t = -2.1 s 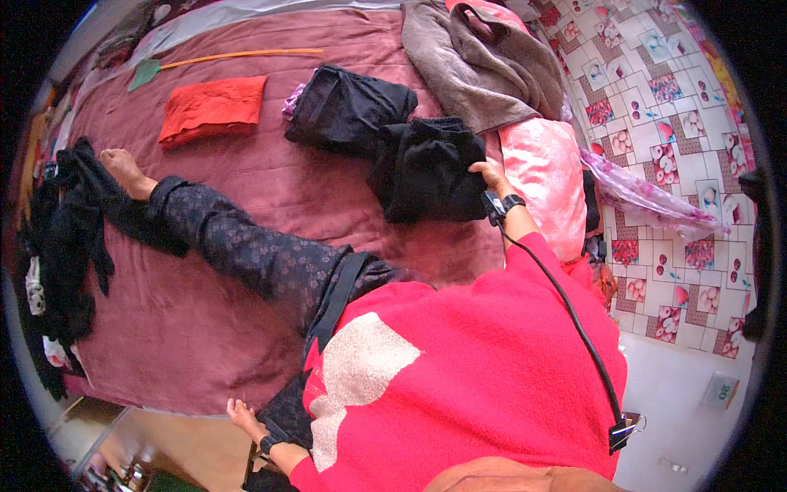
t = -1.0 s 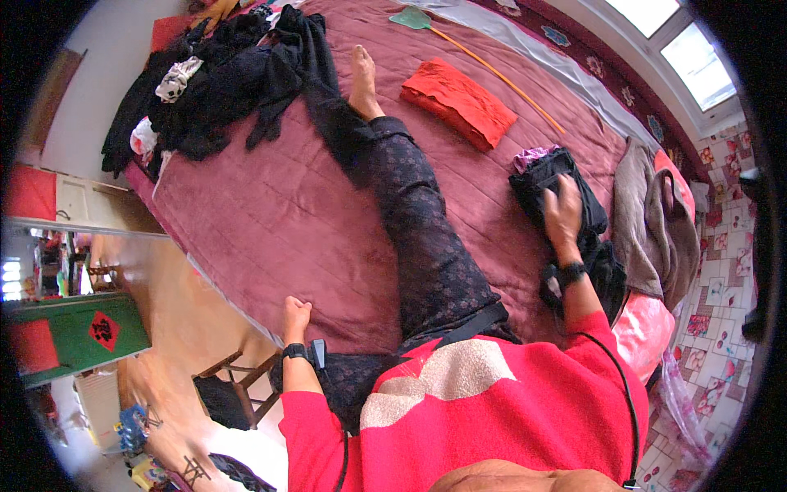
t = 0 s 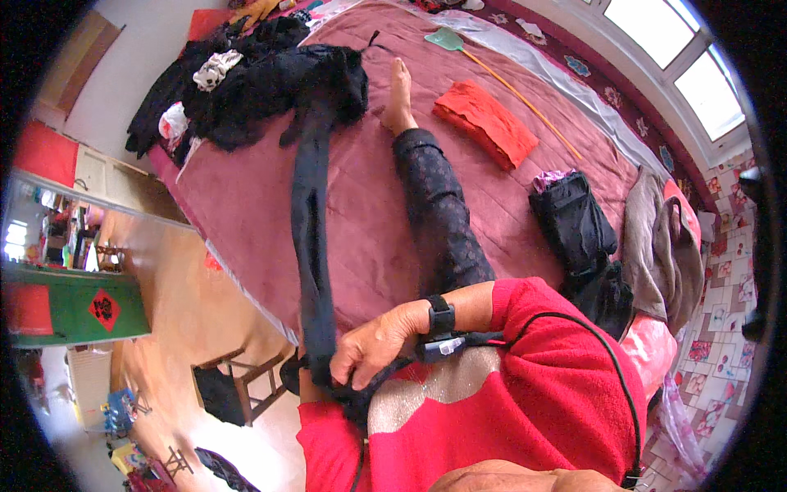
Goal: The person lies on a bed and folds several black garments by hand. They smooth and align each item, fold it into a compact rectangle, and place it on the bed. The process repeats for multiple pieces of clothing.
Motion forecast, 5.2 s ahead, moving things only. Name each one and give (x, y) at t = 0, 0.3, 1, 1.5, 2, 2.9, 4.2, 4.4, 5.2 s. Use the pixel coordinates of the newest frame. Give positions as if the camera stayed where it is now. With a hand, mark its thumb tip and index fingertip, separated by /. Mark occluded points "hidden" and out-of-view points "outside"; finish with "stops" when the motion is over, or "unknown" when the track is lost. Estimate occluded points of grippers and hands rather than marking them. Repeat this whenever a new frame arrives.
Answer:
black elastic-waist pants: (326, 105) (351, 179) (346, 185) (335, 199) (335, 211) (336, 209) (344, 179) (343, 181) (356, 253)
left hand: (323, 299)/(320, 299) (315, 332)/(323, 334) (348, 314)/(353, 310) (352, 309)/(359, 305) (321, 309)/(330, 301) (310, 320)/(319, 314) (335, 316)/(316, 300) (334, 306)/(313, 288) (360, 362)/(356, 340)
right hand: (359, 381)/(355, 375) (356, 347)/(359, 346) (365, 314)/(363, 308) (366, 313)/(360, 307) (375, 285)/(364, 293) (382, 271)/(372, 285) (374, 192)/(382, 196) (372, 192)/(380, 194) (398, 292)/(398, 293)

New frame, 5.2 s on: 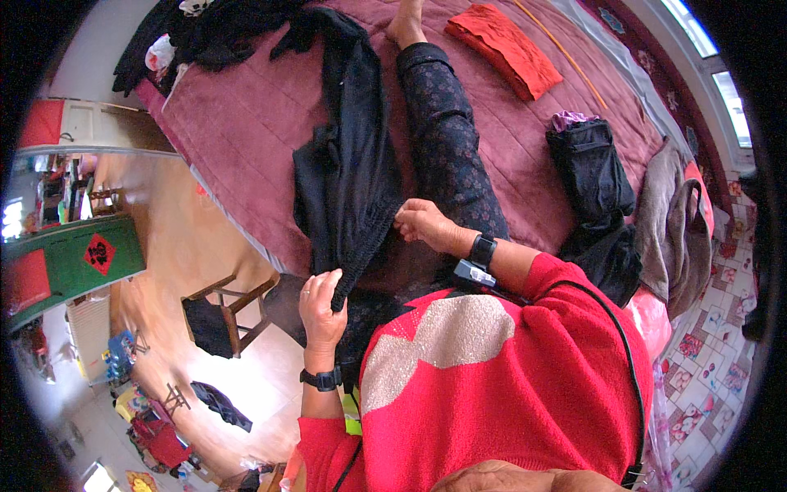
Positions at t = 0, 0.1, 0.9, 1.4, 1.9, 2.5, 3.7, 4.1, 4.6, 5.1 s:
black elastic-waist pants: (348, 172) (346, 171) (344, 184) (185, 191) (65, 210) hidden (154, 226) (252, 207) (258, 171) (102, 75)
left hand: (343, 294)/(340, 269) (343, 299)/(339, 275) (308, 306)/(299, 288) (83, 266)/(73, 251) unknown
right hand: (391, 217)/(391, 218) (391, 210)/(393, 207) (383, 212)/(378, 205) (206, 48)/(188, 41) unknown

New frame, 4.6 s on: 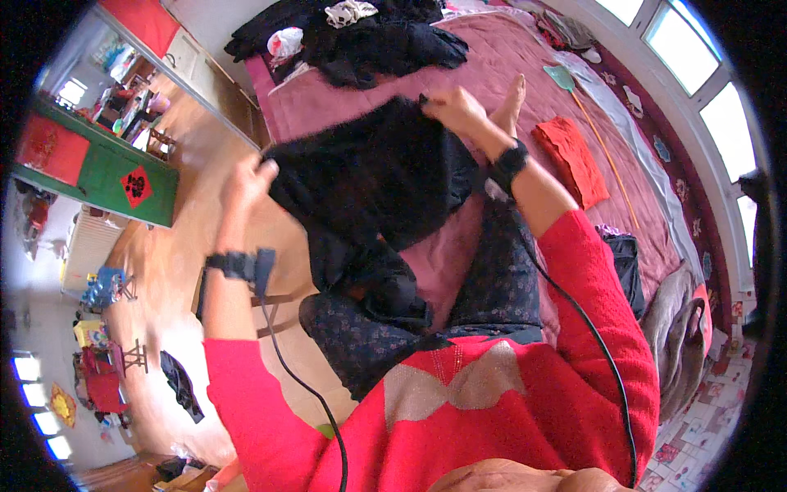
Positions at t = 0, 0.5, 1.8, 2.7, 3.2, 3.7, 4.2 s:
black elastic-waist pants: (369, 184) (369, 29) (414, 207) (413, 202) (418, 202) (423, 210) (422, 202)
left hand: (269, 155)/(258, 156) (128, 76)/(123, 56) (373, 303)/(369, 276) (369, 291)/(365, 282) (318, 278)/(312, 265) (343, 293)/(346, 273) (369, 290)/(369, 262)
right hand: (417, 100)/(425, 99) outside (458, 279)/(453, 263) (461, 263)/(455, 252) (503, 236)/(501, 213) (502, 259)/(493, 240) (482, 251)/(466, 228)

